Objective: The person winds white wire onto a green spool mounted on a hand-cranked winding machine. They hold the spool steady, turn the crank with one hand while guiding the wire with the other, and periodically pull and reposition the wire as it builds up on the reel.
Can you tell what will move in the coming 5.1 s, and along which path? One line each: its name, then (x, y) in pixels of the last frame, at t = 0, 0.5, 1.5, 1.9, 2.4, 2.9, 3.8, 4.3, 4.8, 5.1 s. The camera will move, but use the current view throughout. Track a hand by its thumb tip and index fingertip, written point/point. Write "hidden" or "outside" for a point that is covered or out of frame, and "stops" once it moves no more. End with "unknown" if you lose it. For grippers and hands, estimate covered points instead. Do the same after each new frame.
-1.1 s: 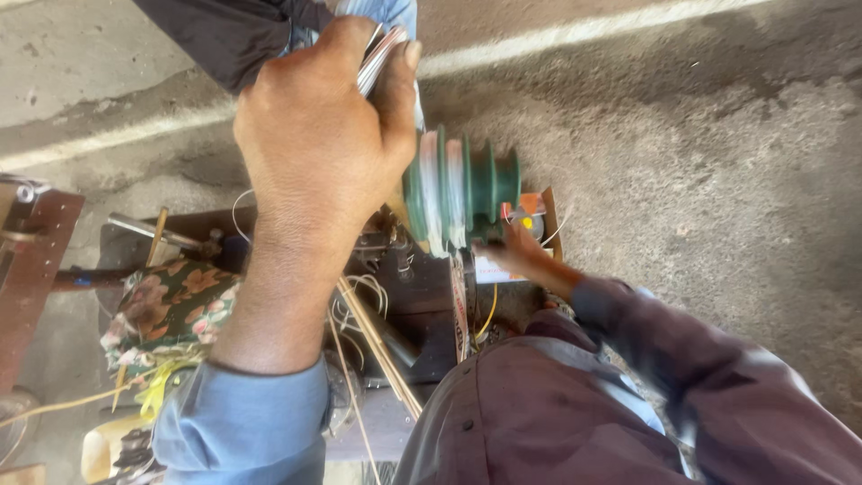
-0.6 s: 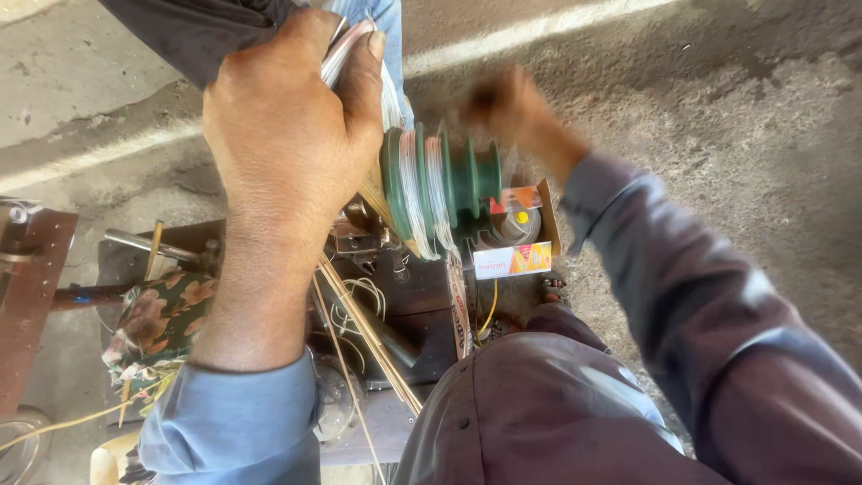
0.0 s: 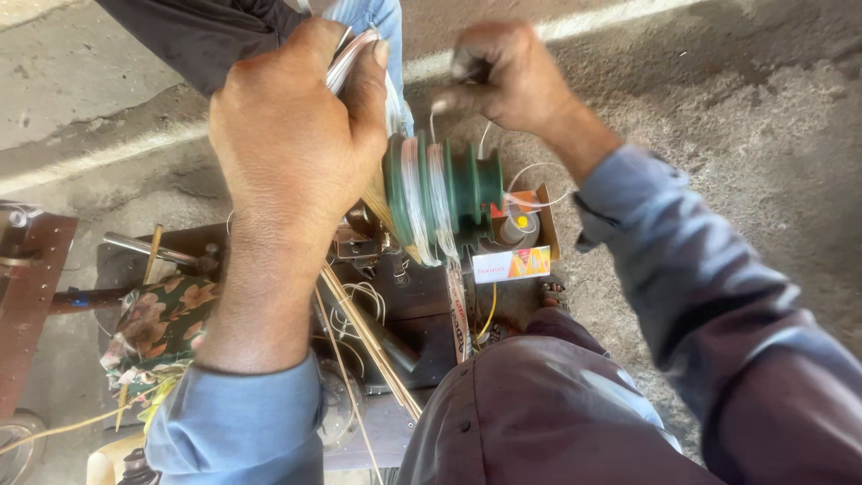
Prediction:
white wire strand: (434, 124) hidden hidden hidden (456, 285) hidden hidden (456, 271) (458, 277) (459, 280)
left hand: (382, 43)/(348, 39) (375, 51)/(348, 46) (372, 63)/(347, 66) (375, 59)/(347, 58) (382, 57)/(349, 44) (381, 60)/(348, 67) (379, 51)/(351, 44) (381, 57)/(348, 42) (378, 55)/(348, 55) (381, 50)/(346, 47)
right hand: (434, 117)/(470, 102) (478, 231)/(485, 231) (473, 182)/(483, 184) (470, 181)/(481, 174) (464, 310)/(472, 304) (465, 231)/(467, 215) (479, 272)/(483, 279) (459, 278)/(471, 261) (460, 149)/(461, 135) (466, 295)/(474, 292)

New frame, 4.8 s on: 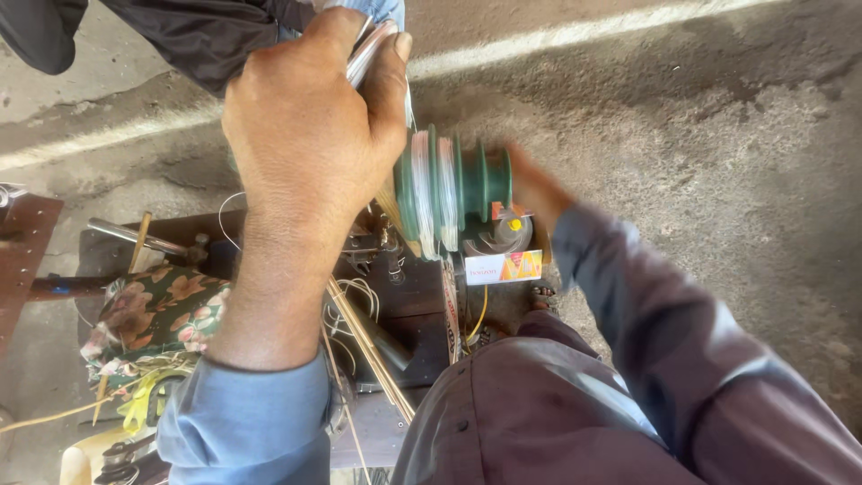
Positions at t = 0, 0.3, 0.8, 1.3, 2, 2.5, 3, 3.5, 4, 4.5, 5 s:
white wire strand: (456, 275) (458, 278) (447, 107) (449, 180) (452, 268) (493, 234) (440, 117) (453, 271) (519, 100) (519, 228) (466, 172)
left hand: (401, 39)/(370, 38) (405, 34)/(369, 28) (397, 35)/(364, 38) (394, 39)/(371, 34) (401, 41)/(369, 36) (395, 49)/(368, 45) (403, 40)/(368, 50) (406, 29)/(370, 22) (399, 25)/(371, 17) (396, 42)/(379, 11) (386, 44)/(370, 30)
right hand: (465, 147)/(465, 133) (464, 294)/(472, 291) (458, 97)/(482, 92) (487, 242)/(488, 246) (456, 298)/(463, 294) (459, 195)/(455, 193) (455, 106)/(477, 102) (472, 287)/(480, 291) (500, 151)/(543, 135) (477, 174)/(476, 176) (480, 150)/(516, 130)

